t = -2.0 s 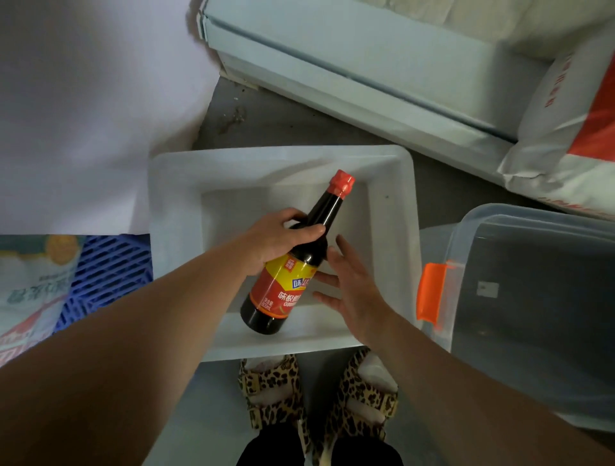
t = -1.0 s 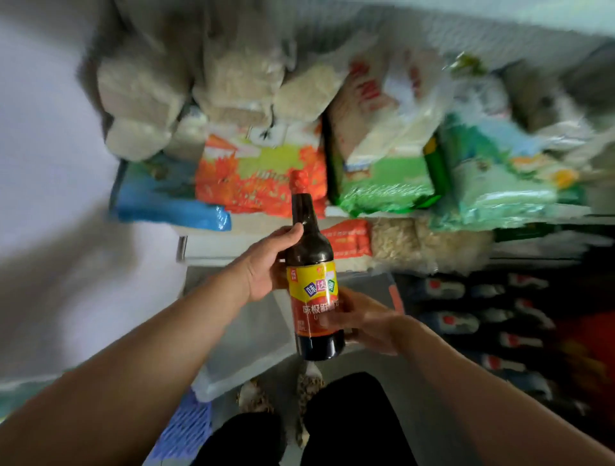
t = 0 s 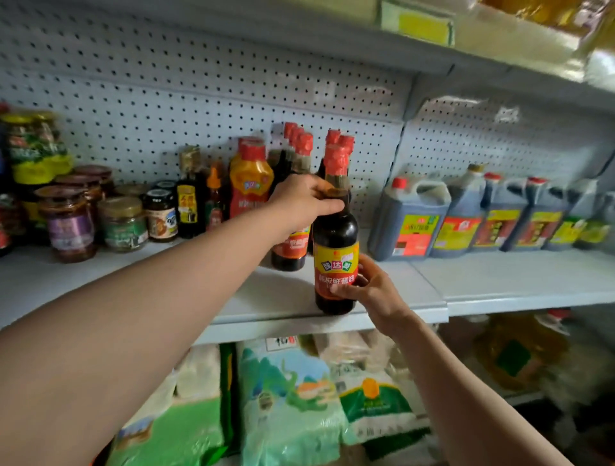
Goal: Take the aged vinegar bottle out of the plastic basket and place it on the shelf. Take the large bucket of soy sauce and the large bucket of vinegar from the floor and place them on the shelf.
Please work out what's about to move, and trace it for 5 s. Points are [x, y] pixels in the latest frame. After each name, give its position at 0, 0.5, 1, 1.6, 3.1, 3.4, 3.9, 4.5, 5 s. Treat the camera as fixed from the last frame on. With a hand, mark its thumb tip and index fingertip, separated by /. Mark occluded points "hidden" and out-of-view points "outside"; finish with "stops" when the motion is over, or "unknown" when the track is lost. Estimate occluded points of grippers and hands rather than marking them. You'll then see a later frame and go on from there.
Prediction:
dark glass bottle with red cap: [335, 245] [337, 226] [334, 220] [328, 215] [323, 213] [322, 221] stops
left hand: [345, 205]/[337, 193] [357, 192]/[347, 177] [354, 185]/[339, 174] [344, 178]/[330, 169] [306, 244]/[281, 224] [313, 238]/[272, 227] [370, 314]/[347, 277] outside/[422, 461] outside
right hand: [331, 290]/[336, 257] [334, 263]/[341, 239] [331, 256]/[339, 232] [323, 247]/[331, 225] [322, 247]/[327, 232] [337, 250]/[354, 233] [414, 336]/[437, 309] outside outside

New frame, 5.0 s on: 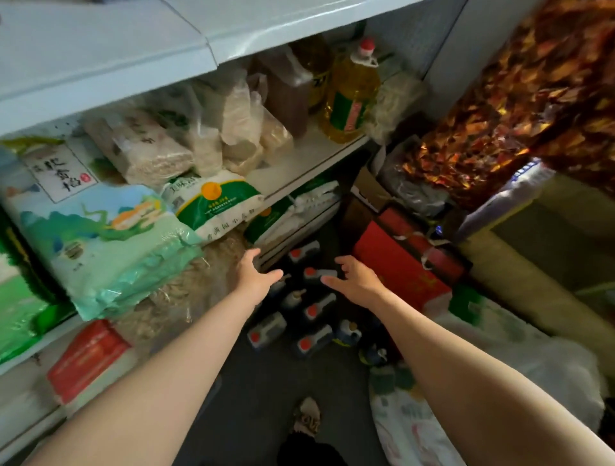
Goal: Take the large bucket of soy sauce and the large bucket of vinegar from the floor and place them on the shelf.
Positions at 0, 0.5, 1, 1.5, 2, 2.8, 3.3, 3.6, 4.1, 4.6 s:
square soy sauce jug with red cap: [266, 331] [266, 331] [266, 331] [267, 328] [266, 327] [263, 339] [265, 261] [243, 156] outside outside
left hand: [280, 270]/[259, 249] [256, 300]/[237, 290] [258, 345]/[249, 342] [259, 338]/[245, 329] [255, 334]/[247, 329] [239, 324]/[243, 330] [219, 221]/[217, 242] [149, 51]/[153, 112] outside outside
right hand: [322, 276]/[336, 259] [286, 294]/[294, 283] [282, 318]/[286, 309] [274, 324]/[275, 307] [272, 321]/[273, 308] [261, 313]/[265, 315] [261, 227]/[260, 223] [248, 128]/[243, 92] outside outside

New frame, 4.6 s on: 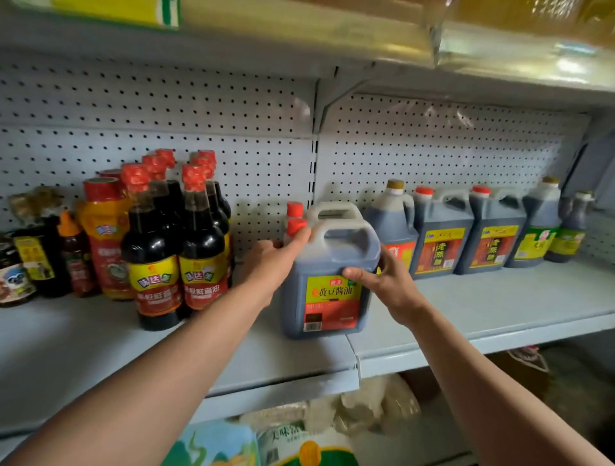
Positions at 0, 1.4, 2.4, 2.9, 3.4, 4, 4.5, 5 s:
square soy sauce jug with red cap: [330, 281] [310, 276] [288, 271] stops
left hand: [308, 225]/[289, 246] [287, 225]/[282, 234] [266, 224]/[262, 233] [260, 254]/[229, 260] outside outside outside outside
right hand: [344, 271]/[349, 243] [318, 279]/[321, 262] [294, 276]/[309, 259] [320, 295]/[341, 270] outside/[345, 438] outside outside outside

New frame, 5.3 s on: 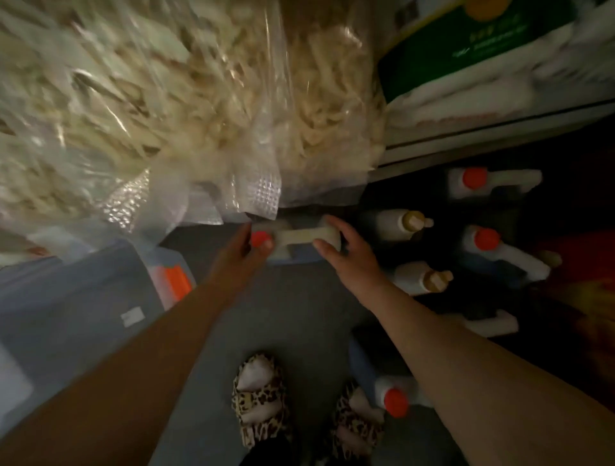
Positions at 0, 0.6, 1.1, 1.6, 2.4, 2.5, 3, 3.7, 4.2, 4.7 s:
square soy sauce jug with red cap: [296, 242] [295, 239] [305, 302] hidden hidden hidden hidden hidden hidden hidden
left hand: [269, 246]/[261, 230] [279, 239]/[271, 221] [275, 274]/[270, 271] unknown
right hand: [313, 242]/[323, 218] [313, 236]/[319, 219] [332, 278]/[339, 264] unknown

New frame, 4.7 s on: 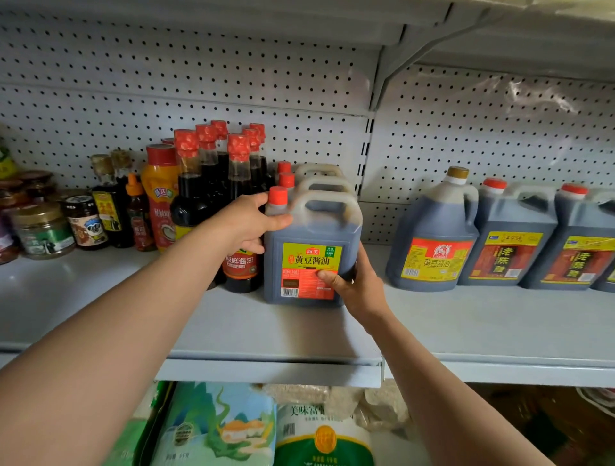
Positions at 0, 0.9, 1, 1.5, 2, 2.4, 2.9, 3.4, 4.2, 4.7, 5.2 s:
square soy sauce jug with red cap: [312, 249] [302, 241] stops
left hand: [293, 218]/[278, 198] [338, 326]/[300, 293] [348, 371]/[314, 331] outside outside outside outside outside outside outside outside
right hand: [319, 274]/[345, 236] [399, 347]/[424, 309] [415, 397]/[435, 342] outside outside outside outside outside outside outside outside

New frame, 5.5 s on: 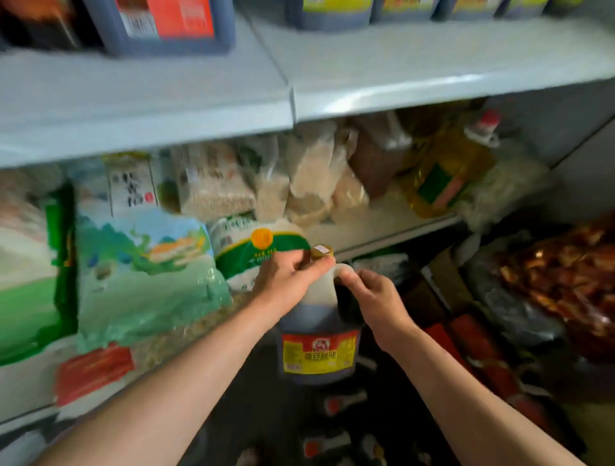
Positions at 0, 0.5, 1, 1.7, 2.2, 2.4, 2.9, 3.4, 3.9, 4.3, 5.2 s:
rounded soy sauce jug with gold cap: [319, 322] outside outside outside outside outside outside hidden hidden hidden hidden
rounded soy sauce jug with gold cap: [304, 348] [304, 348] [304, 348] [304, 348] [304, 348] [304, 348] [304, 348] [304, 348] [305, 347] [305, 345] [321, 329]
left hand: [332, 256]/[322, 276] outside outside outside [379, 126]/[333, 97] [368, 198]/[330, 167] [321, 289]/[301, 268] [303, 339]/[290, 331] [306, 355]/[295, 338] [308, 347]/[297, 336] [318, 303]/[308, 307]
right hand: [339, 267]/[336, 286] outside outside outside [446, 91]/[452, 86] [416, 178]/[424, 161] [350, 283]/[359, 272] [324, 329]/[330, 326] [315, 346]/[317, 338] [314, 343]/[315, 338] [331, 298]/[330, 307]

